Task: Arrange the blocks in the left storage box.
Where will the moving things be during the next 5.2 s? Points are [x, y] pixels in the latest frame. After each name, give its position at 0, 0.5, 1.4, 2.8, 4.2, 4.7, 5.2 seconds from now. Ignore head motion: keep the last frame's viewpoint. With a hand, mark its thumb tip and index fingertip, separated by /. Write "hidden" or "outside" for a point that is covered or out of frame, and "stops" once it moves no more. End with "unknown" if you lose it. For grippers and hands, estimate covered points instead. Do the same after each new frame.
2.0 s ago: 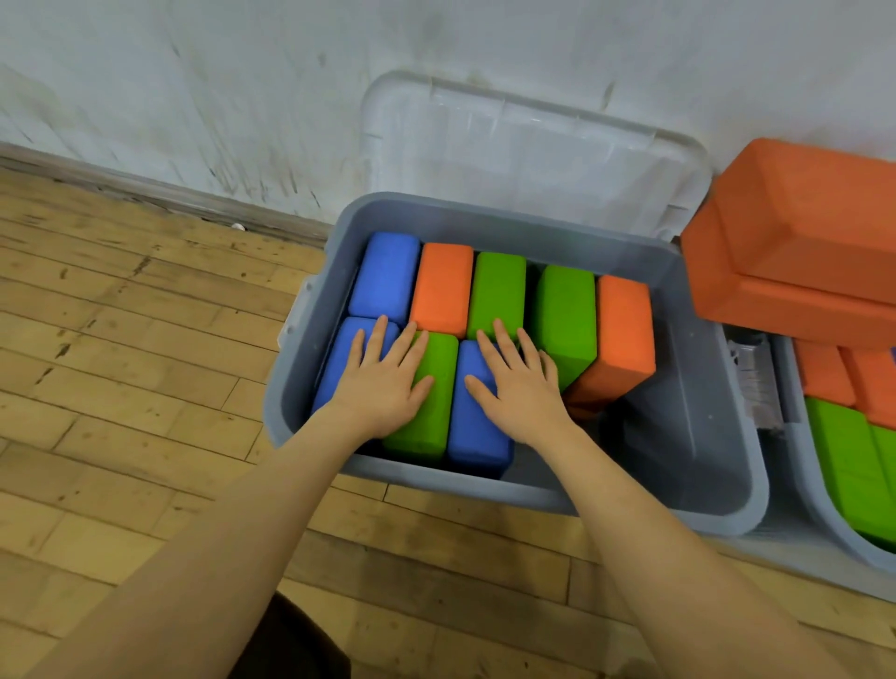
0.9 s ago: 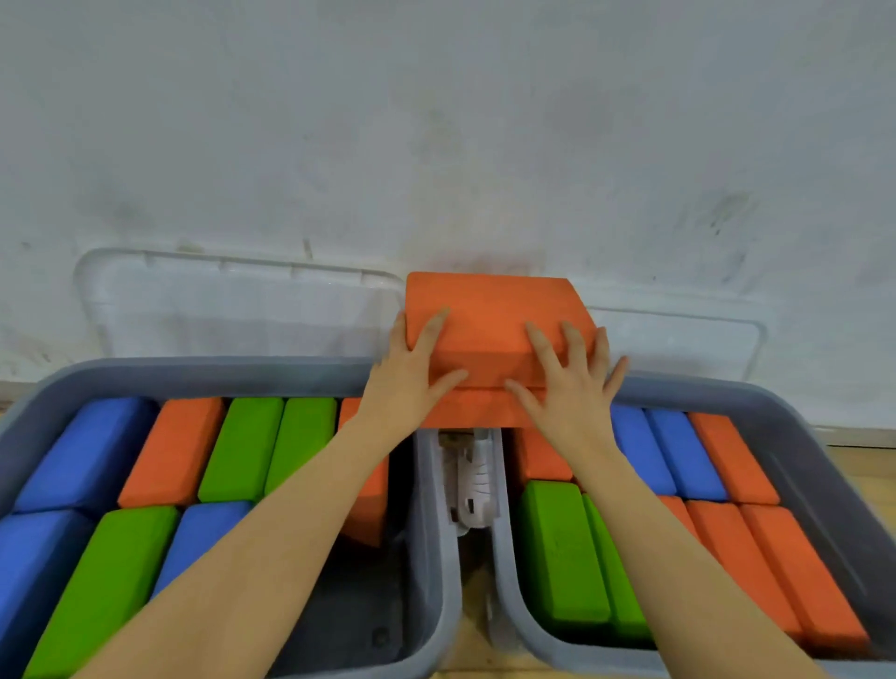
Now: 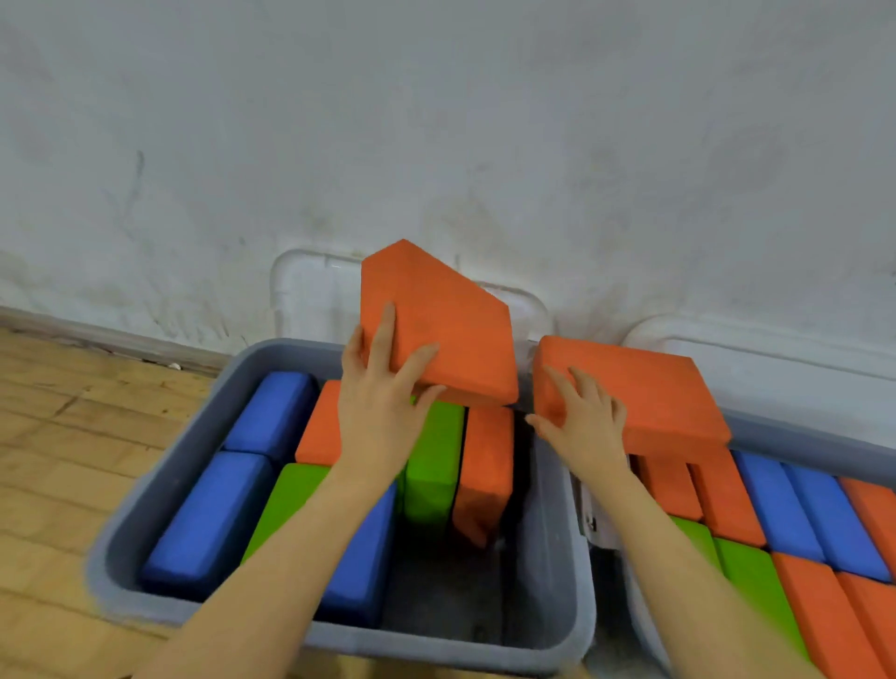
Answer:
orange foam block: [434, 328] [473, 335] [374, 405] [421, 492] [418, 551] [418, 534] [418, 534]
orange foam block: [630, 398] [632, 398] [435, 412] [492, 507] [490, 562] [481, 543] [481, 543]
left hand: [435, 394]/[433, 351] [510, 400]/[506, 327] [361, 412]/[369, 342] [406, 554]/[416, 472] [439, 485]/[432, 476] [436, 491]/[434, 456] [438, 488]/[433, 472]
right hand: [528, 410]/[550, 361] [551, 457]/[555, 393] [381, 415]/[438, 357] [454, 581]/[472, 493] [467, 477]/[486, 483] [456, 485]/[466, 458] [460, 481]/[471, 455]

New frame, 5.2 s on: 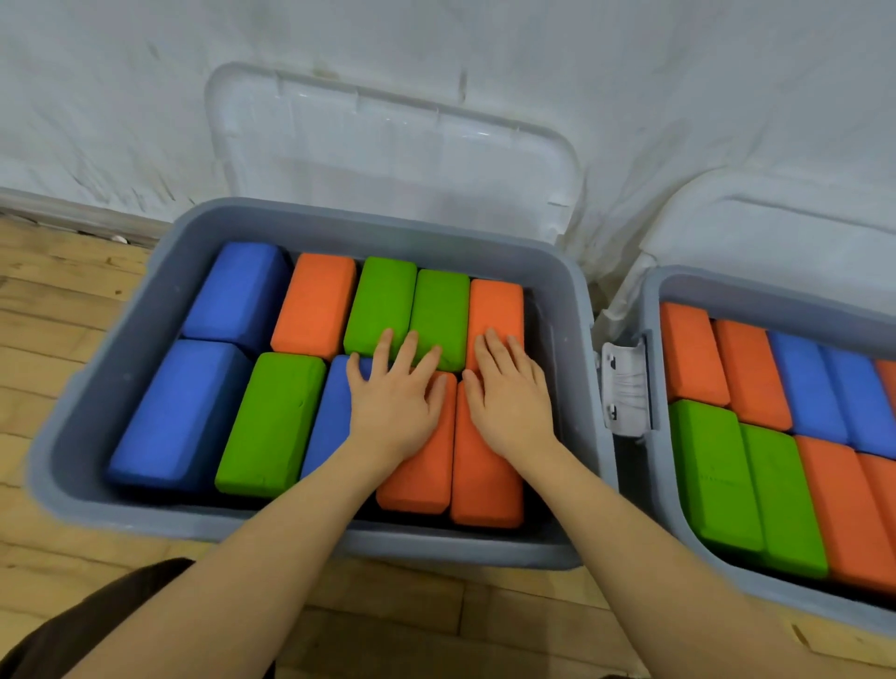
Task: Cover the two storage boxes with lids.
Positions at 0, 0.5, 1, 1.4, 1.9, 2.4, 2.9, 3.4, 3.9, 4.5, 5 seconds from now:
white plastic lid: [395, 157] [395, 157] [395, 157] [409, 175] [392, 177] [363, 158] [346, 184] [325, 307] [323, 362] [324, 370] [304, 376]
left hand: [442, 378]/[434, 359] [439, 278]/[422, 264] [454, 163]/[442, 105] [441, 137]/[432, 120] [433, 116]/[423, 119] [429, 71]/[411, 62] [365, 154]/[343, 142] [372, 432]/[362, 376] [388, 547]/[386, 490] [438, 519]/[417, 472] [488, 501]/[476, 428]
right hand: [468, 371]/[479, 341] [514, 256]/[521, 222] [509, 175]/[550, 123] [533, 167]/[548, 146] [559, 142]/[557, 132] [612, 121]/[594, 107] [634, 182]/[617, 128] [495, 469]/[517, 405] [493, 549]/[505, 502] [561, 494]/[591, 446] [557, 502]/[585, 460]

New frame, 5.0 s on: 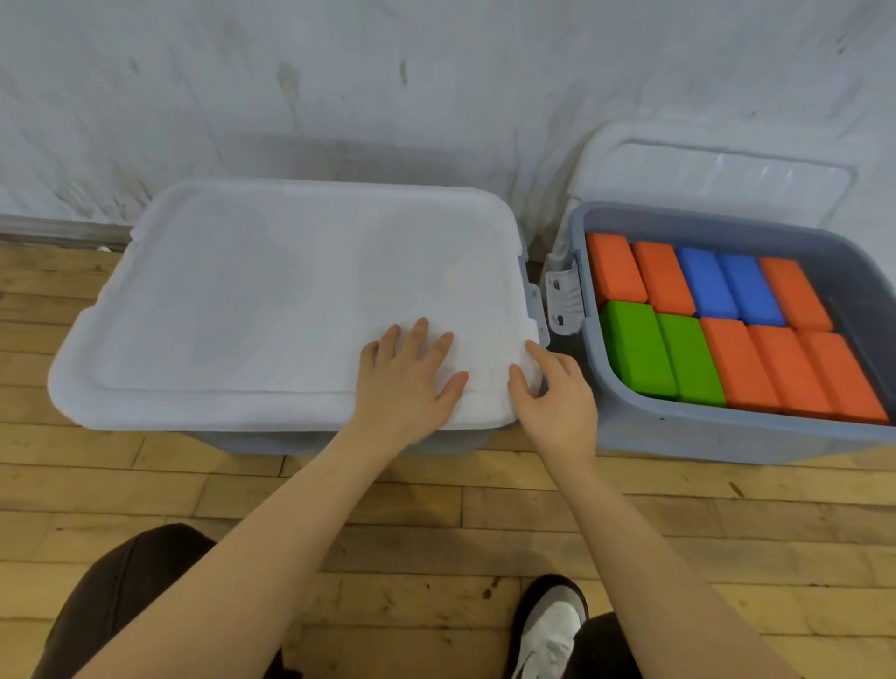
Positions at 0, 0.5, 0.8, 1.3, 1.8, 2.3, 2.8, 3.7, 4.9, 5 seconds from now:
white plastic lid: [308, 302] [319, 303] [324, 302] [292, 291] [296, 288] [300, 289] [330, 280] stops
left hand: [463, 368]/[448, 325] [487, 362]/[471, 321] [508, 344]/[498, 298] [466, 338]/[463, 291] [465, 331]/[453, 286] [466, 337]/[449, 293] [456, 318]/[451, 284] [155, 250]/[126, 232] [146, 246]/[153, 237] [155, 252]/[165, 247]
right hand: [514, 363]/[533, 335] [533, 347]/[544, 333] [528, 321]/[538, 313] [489, 319]/[517, 305] [486, 321]/[516, 292] [498, 315]/[512, 282] [518, 320]/[532, 292] [203, 255]/[213, 227] [222, 240]/[227, 225] [232, 235]/[240, 218]

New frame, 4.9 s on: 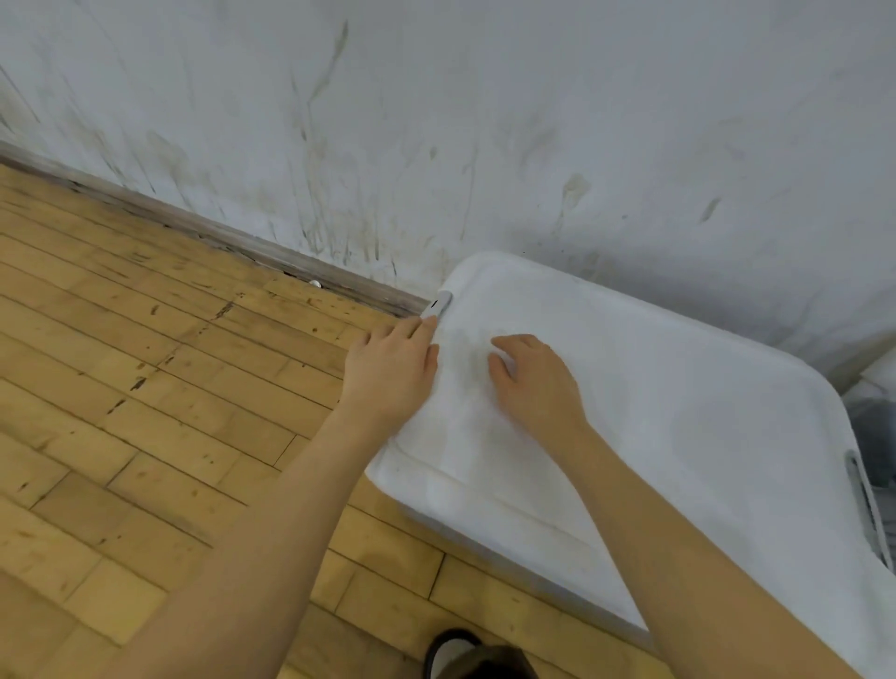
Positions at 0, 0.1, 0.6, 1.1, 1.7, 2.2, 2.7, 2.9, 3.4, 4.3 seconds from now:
left hand: [432, 344]/[427, 328] [455, 363]/[448, 349] [870, 427]/[835, 375] outside outside outside outside outside outside outside
right hand: [496, 351]/[496, 331] [529, 362]/[529, 337] outside outside outside outside outside unknown

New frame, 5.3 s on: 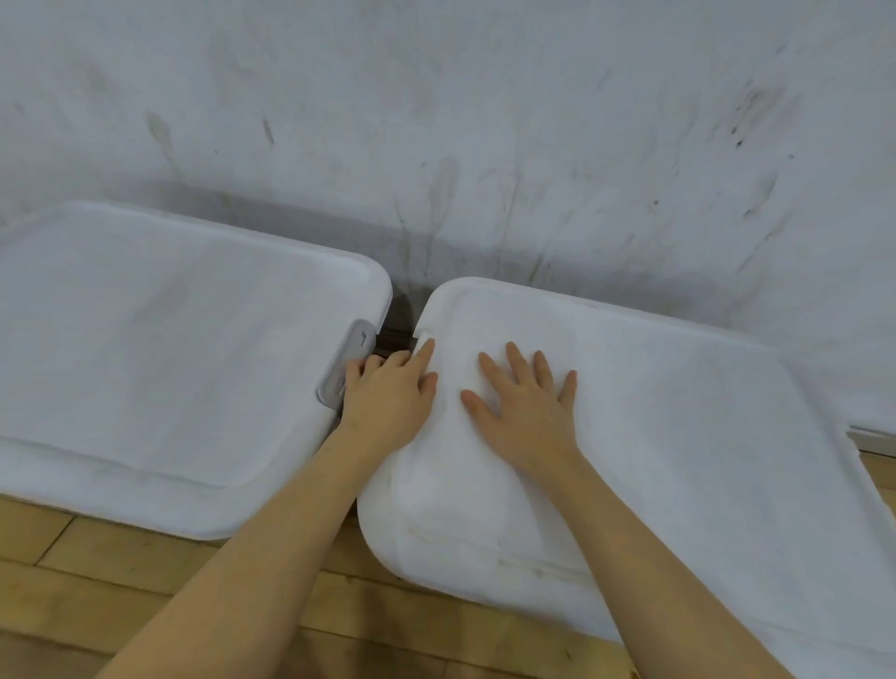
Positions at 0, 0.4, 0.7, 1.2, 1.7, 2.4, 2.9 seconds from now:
left hand: [431, 366]/[427, 326] [430, 381]/[417, 343] [427, 378]/[413, 337] [425, 380]/[404, 339] [449, 385]/[438, 343] [855, 480]/[812, 433] [821, 481]/[813, 439]
right hand: [469, 387]/[485, 347] [470, 388]/[486, 347] [471, 389]/[485, 349] [470, 391]/[484, 351] [540, 390]/[544, 360] [861, 473]/[846, 498] [856, 492]/[872, 475]

